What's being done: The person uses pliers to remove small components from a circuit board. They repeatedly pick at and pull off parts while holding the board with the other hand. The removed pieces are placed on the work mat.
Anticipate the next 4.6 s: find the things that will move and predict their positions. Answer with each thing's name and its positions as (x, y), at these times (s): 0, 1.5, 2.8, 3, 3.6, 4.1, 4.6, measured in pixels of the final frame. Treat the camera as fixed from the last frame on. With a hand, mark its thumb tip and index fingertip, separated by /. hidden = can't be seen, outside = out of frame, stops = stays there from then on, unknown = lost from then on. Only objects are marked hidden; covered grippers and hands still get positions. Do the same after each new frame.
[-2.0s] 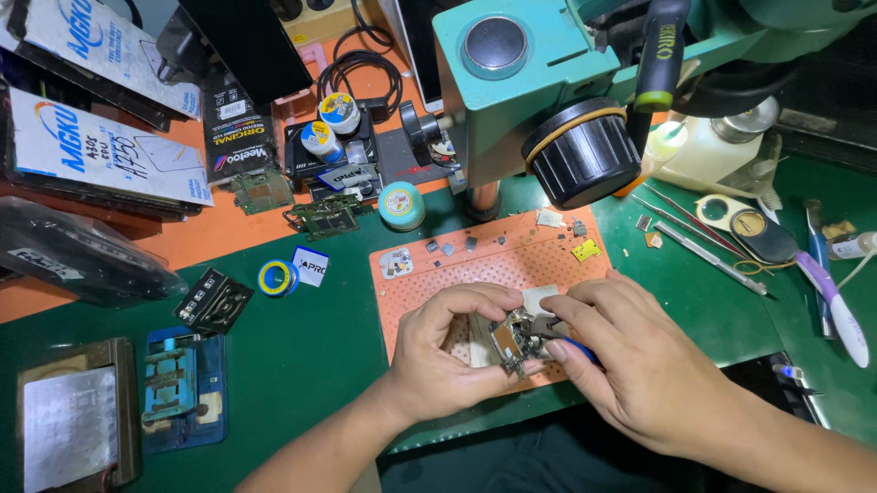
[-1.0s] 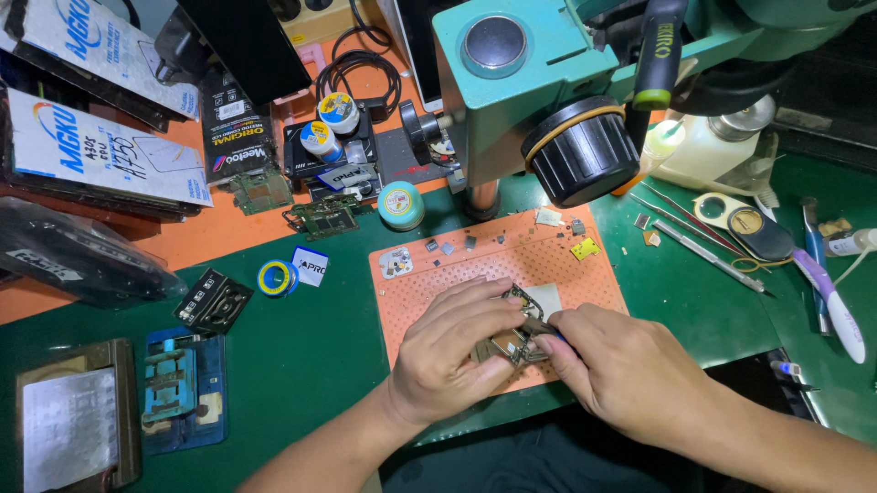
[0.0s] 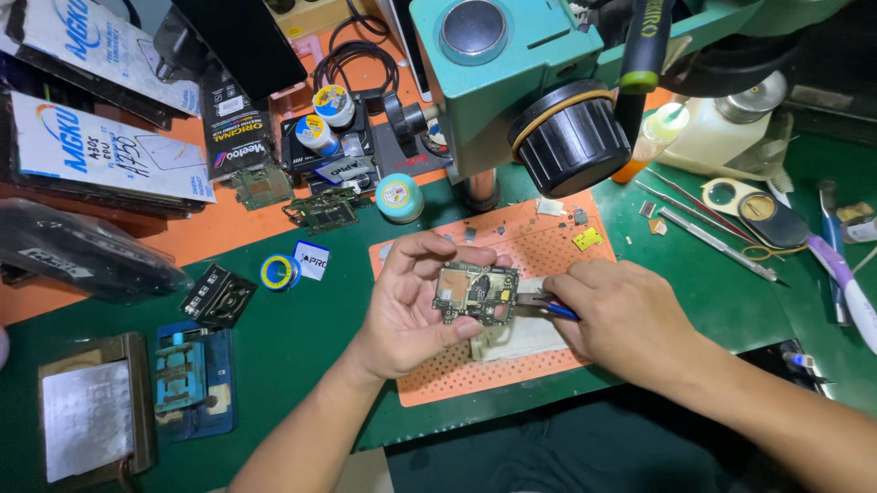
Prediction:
small phone circuit board: (476, 293) (490, 329) (482, 335) (478, 341) (487, 312) (498, 307) (504, 314)
blue-handled cutting pliers: (548, 304) (567, 332) (554, 340) (553, 345) (548, 330) (550, 332) (560, 339)
left hand: (475, 328)/(452, 258) (458, 329)/(497, 278) (471, 334)/(491, 287) (469, 331)/(494, 296) (452, 290)/(510, 273) (503, 327)/(455, 344) (503, 334)/(456, 347)
right hand: (552, 313)/(551, 290) (567, 350)/(559, 297) (564, 351)/(551, 326) (562, 362)/(547, 337) (574, 359)/(534, 296) (578, 357)/(521, 308) (602, 361)/(536, 322)

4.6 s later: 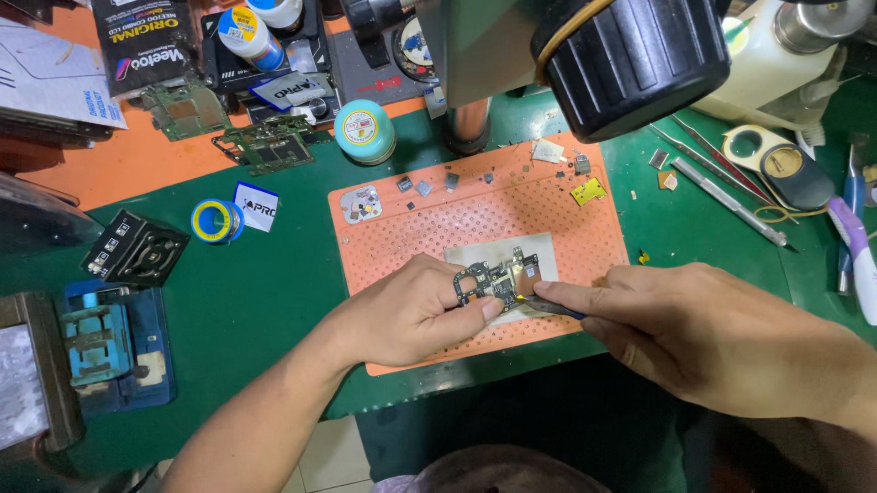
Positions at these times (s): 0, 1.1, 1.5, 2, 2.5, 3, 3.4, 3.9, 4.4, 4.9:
small phone circuit board: (497, 281) (495, 308) (473, 272) (489, 290) (499, 289) stops
blue-handled cutting pliers: (559, 310) (576, 313) (565, 278) (561, 283) (558, 280) stops
small yellow shield scrap: (521, 297) (515, 308) (502, 253) (515, 269) (518, 267) (517, 263) (520, 270) stops
left hand: (495, 305)/(440, 318) (481, 346)/(525, 243) (467, 324)/(471, 209) (486, 348)/(483, 230) (506, 348)/(490, 231) (507, 341)/(488, 229) (508, 346)/(493, 236) stops
right hand: (605, 335)/(534, 290) (597, 329)/(535, 298) (582, 303)/(555, 250) (562, 300)/(554, 262) (550, 295)/(574, 274) (549, 287)/(562, 264) (550, 291)/(576, 286) (548, 286)/(560, 266) (550, 289)/(558, 273) (550, 290)/(562, 286)

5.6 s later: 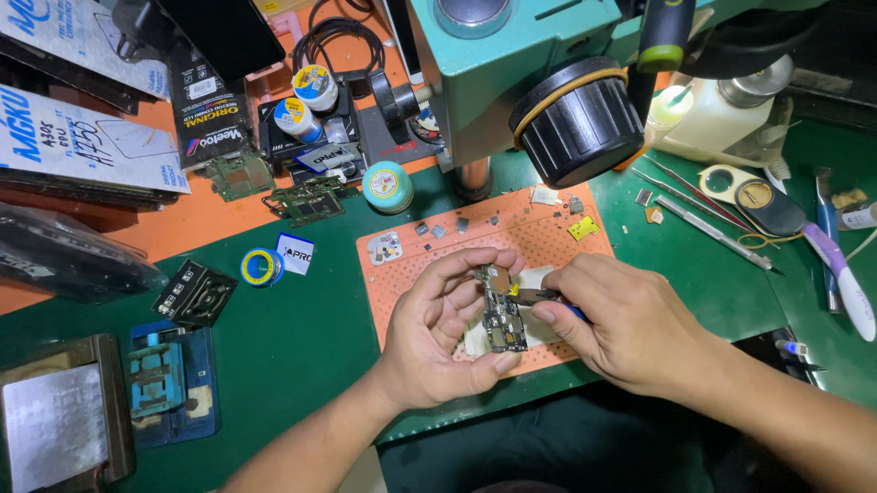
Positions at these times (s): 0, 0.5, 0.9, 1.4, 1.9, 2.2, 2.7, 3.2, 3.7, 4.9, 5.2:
small phone circuit board: (500, 310) (488, 298) (453, 288) (476, 293) (482, 300) (474, 294) (455, 280) (484, 289) (486, 286) (474, 301) (495, 327)
blue-handled cutting pliers: (552, 297) (560, 289) (566, 302) (571, 303) (589, 296) (609, 268) (600, 277) (656, 275) (660, 262) (608, 261) (624, 247)
small yellow shield scrap: (514, 290) (525, 279) (538, 301) (550, 300) hidden hidden hidden hidden hidden hidden hidden
left hand: (512, 360)/(490, 258) (501, 344)/(485, 247) (419, 295)/(468, 240) (467, 344)/(466, 251) (482, 360)/(451, 290) (437, 313)/(444, 298) (441, 300)/(441, 211) (476, 310)/(471, 238) (477, 320)/(465, 243) (482, 324)/(478, 259) (538, 355)/(519, 279)
right hand: (545, 310)/(549, 297) (556, 301)/(569, 296) (549, 314)/(587, 295) (571, 308)/(586, 274) (611, 329)/(535, 285) (607, 290)/(607, 263) (600, 288)/(586, 267) (668, 286)/(644, 266) (649, 277)/(654, 253) (624, 280)/(570, 243) (642, 258)/(586, 242)

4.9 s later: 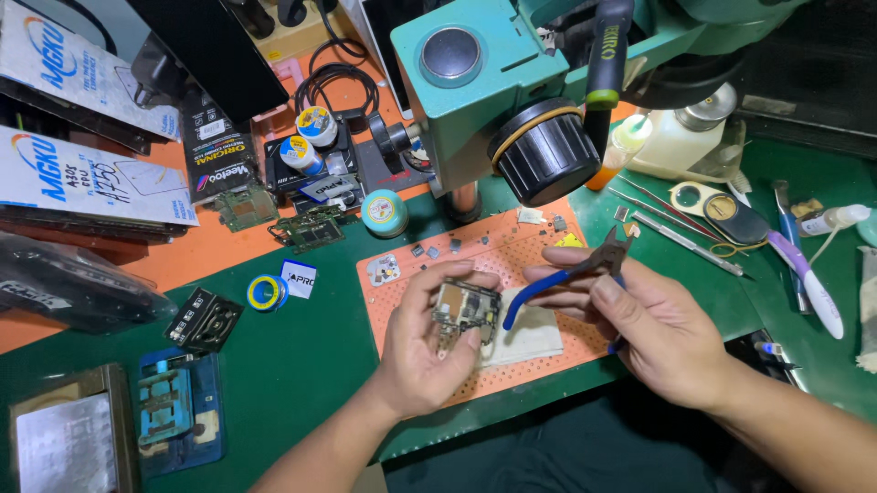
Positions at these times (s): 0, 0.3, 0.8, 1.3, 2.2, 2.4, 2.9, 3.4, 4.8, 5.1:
small phone circuit board: (467, 311) (488, 334) (500, 320) (498, 321) (484, 325) (481, 338) (521, 349) (484, 331) (483, 341) (483, 345)
blue-handled cutting pliers: (586, 270) (600, 257) (594, 259) (581, 270) (635, 266) (602, 283) (570, 287) (546, 307) (543, 333) (544, 337)
left hand: (476, 332)/(469, 273) (528, 359)/(507, 290) (505, 337)/(502, 316) (498, 333)/(502, 313) (472, 357)/(482, 296) (477, 349)/(468, 318) (514, 423)/(507, 301) (519, 361)/(468, 308) (515, 374)/(450, 332) (517, 372)/(451, 339)
right hand: (601, 285)/(552, 255) (616, 265)/(566, 253) (611, 270)/(549, 256) (587, 281)/(524, 272) (642, 267)/(577, 275) (564, 314)/(565, 311) (542, 331)/(528, 321) (561, 328)/(528, 306) (547, 347)/(526, 307) (554, 350)/(530, 306)

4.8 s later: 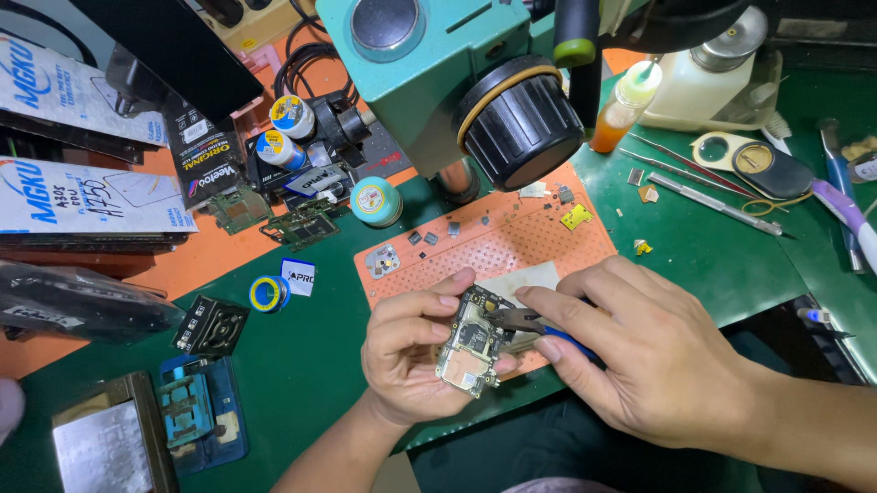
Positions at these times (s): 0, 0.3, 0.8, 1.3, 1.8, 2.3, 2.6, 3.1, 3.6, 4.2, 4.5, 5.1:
small phone circuit board: (476, 340) (477, 343) (473, 328) (467, 318) (469, 322) (477, 324) (474, 325) (478, 324) (474, 329) (472, 324) (461, 311) (517, 313)
blue-handled cutting pliers: (541, 327) (542, 331) (543, 322) (546, 303) (536, 309) (534, 320) (530, 323) (539, 322) (539, 325) (543, 320) (552, 312) (617, 316)
left hand: (514, 372)/(438, 334) (517, 370)/(441, 340) (508, 350)/(444, 314) (498, 348)/(441, 306) (500, 348)/(438, 315) (510, 352)/(446, 320) (503, 350)/(447, 323) (510, 354)/(447, 322) (506, 363)/(447, 315) (494, 353)/(446, 301) (456, 338)/(426, 249) (503, 251)/(532, 298)
right hand: (546, 342)/(521, 299) (554, 346)/(526, 297) (554, 341)/(538, 291) (561, 329)/(543, 275) (554, 332)/(532, 285) (537, 341)/(534, 297) (531, 343)/(528, 300) (540, 344)/(536, 296) (543, 345)/(539, 299) (543, 343)/(543, 297) (551, 337)/(557, 289) (566, 337)/(596, 291)

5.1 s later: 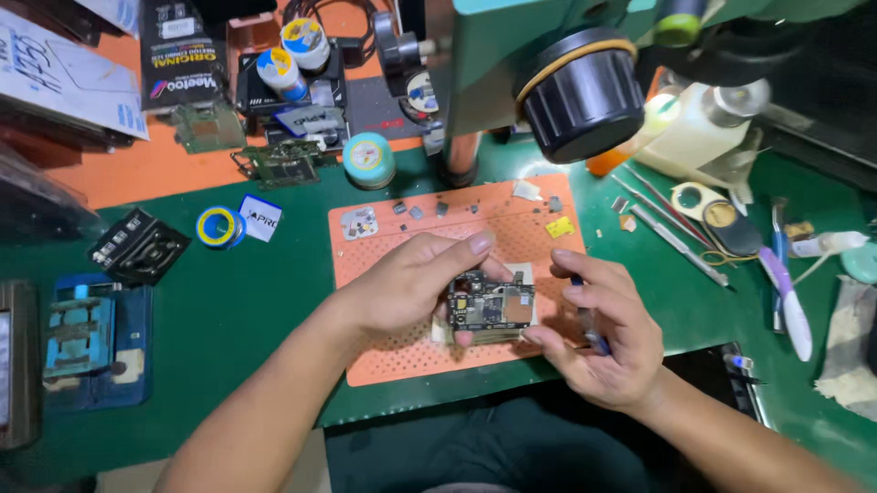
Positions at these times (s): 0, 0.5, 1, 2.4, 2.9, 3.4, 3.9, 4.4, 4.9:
small phone circuit board: (491, 303) (487, 299) (485, 306) (487, 317) (489, 320) (479, 315) (496, 306) (494, 310) (509, 304)
blue-handled cutting pliers: (586, 318) (571, 335) (565, 344) (568, 364) (566, 363) (558, 350) (579, 342) (578, 345) (586, 343)
left hand: (489, 238)/(506, 291) (467, 231)/(510, 281) (462, 240)/(508, 291) (466, 258)/(506, 298) (467, 259)/(507, 298) (442, 263)/(493, 297) (462, 254)/(509, 287) (464, 259)/(509, 288) (487, 257)/(528, 284)
right hand: (534, 333)/(571, 290) (535, 325)/(546, 301) (528, 332)/(542, 308) (537, 341)/(542, 325) (537, 344)/(541, 322) (531, 336)/(534, 310) (549, 327)/(555, 301) (549, 331)/(554, 304) (554, 326)/(562, 298)

